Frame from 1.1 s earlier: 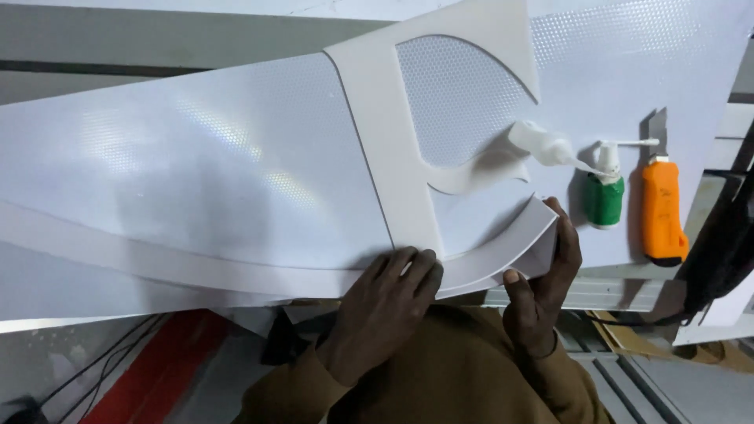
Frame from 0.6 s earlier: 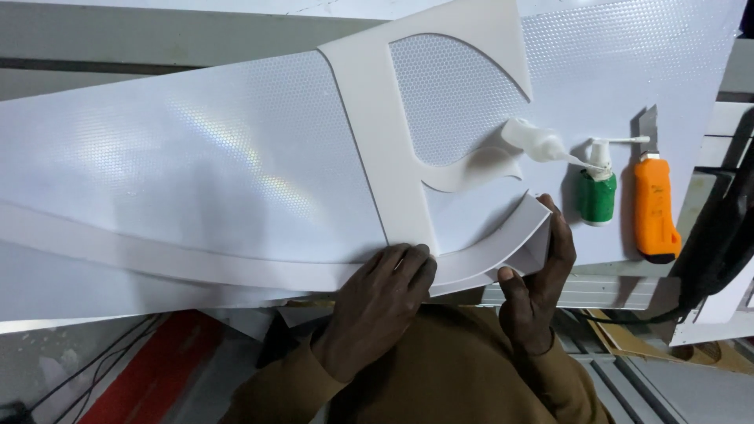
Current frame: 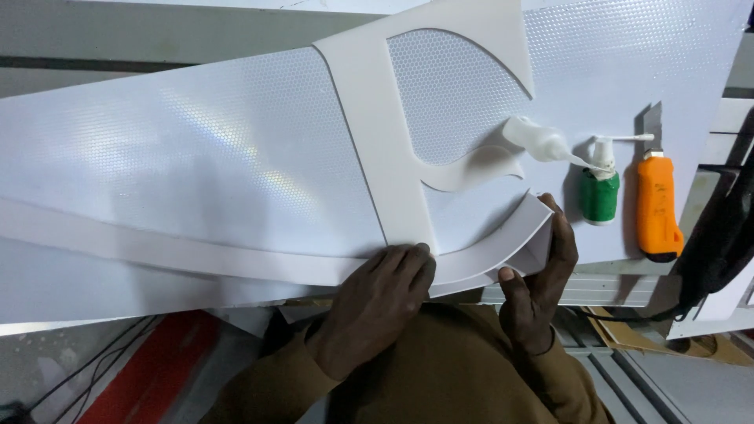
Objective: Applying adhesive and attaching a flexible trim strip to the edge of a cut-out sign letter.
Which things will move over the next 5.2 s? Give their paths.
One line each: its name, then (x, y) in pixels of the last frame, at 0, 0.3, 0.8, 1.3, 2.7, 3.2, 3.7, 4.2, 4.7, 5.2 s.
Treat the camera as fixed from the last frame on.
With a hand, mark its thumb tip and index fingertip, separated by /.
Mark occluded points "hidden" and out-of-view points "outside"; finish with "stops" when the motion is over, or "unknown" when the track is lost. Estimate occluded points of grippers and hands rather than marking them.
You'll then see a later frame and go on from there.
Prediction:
left hand: (421, 277)/(428, 260) (419, 271)/(426, 260) (414, 264)/(424, 263) (417, 260)/(415, 265) (427, 262)/(416, 267) (424, 261)/(416, 267) (419, 261)/(416, 264) (404, 261)/(409, 283) (421, 276)/(424, 268) (400, 278)/(421, 263)
right hand: (507, 271)/(560, 217) (508, 271)/(560, 217) (475, 299)/(491, 251) (494, 251)/(473, 252) (498, 251)/(461, 237) (495, 251)/(452, 225) (485, 272)/(458, 218) (476, 287)/(476, 206) (487, 334)/(478, 269) (644, 224)/(637, 232)

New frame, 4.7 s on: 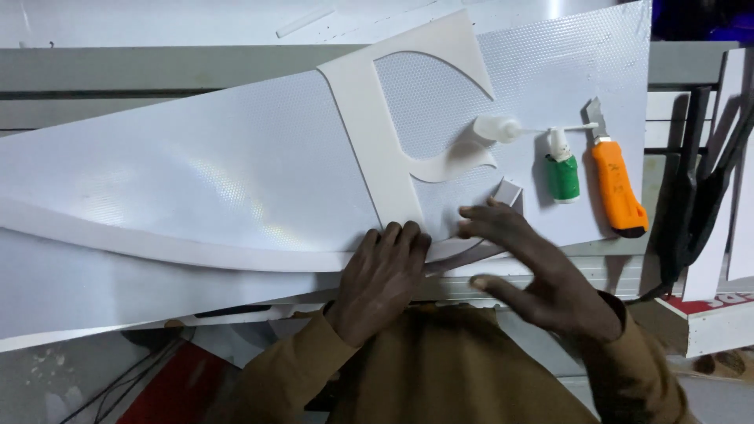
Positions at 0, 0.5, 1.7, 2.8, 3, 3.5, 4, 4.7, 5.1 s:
small green and white spray bottle: (563, 172) (563, 172) (510, 278) (581, 254) (588, 245) (545, 223) stops
black corded hair straightener: (693, 188) (693, 188) (693, 188) (693, 188) (693, 188) (693, 188) (695, 197) outside outside
left hand: (416, 249)/(418, 243) (400, 266)/(418, 249) (403, 263)/(418, 246) (431, 275)/(426, 262) (430, 271)/(425, 257) (432, 269)/(426, 252) (433, 270)/(430, 254) (417, 274)/(427, 253) (422, 268)/(429, 250)
right hand: (475, 285)/(461, 227) (601, 189)/(598, 199) (522, 275)/(502, 283) (626, 246)/(583, 271) (634, 237)/(596, 260) (606, 246)/(613, 202) (706, 265)/(701, 239) outside outside

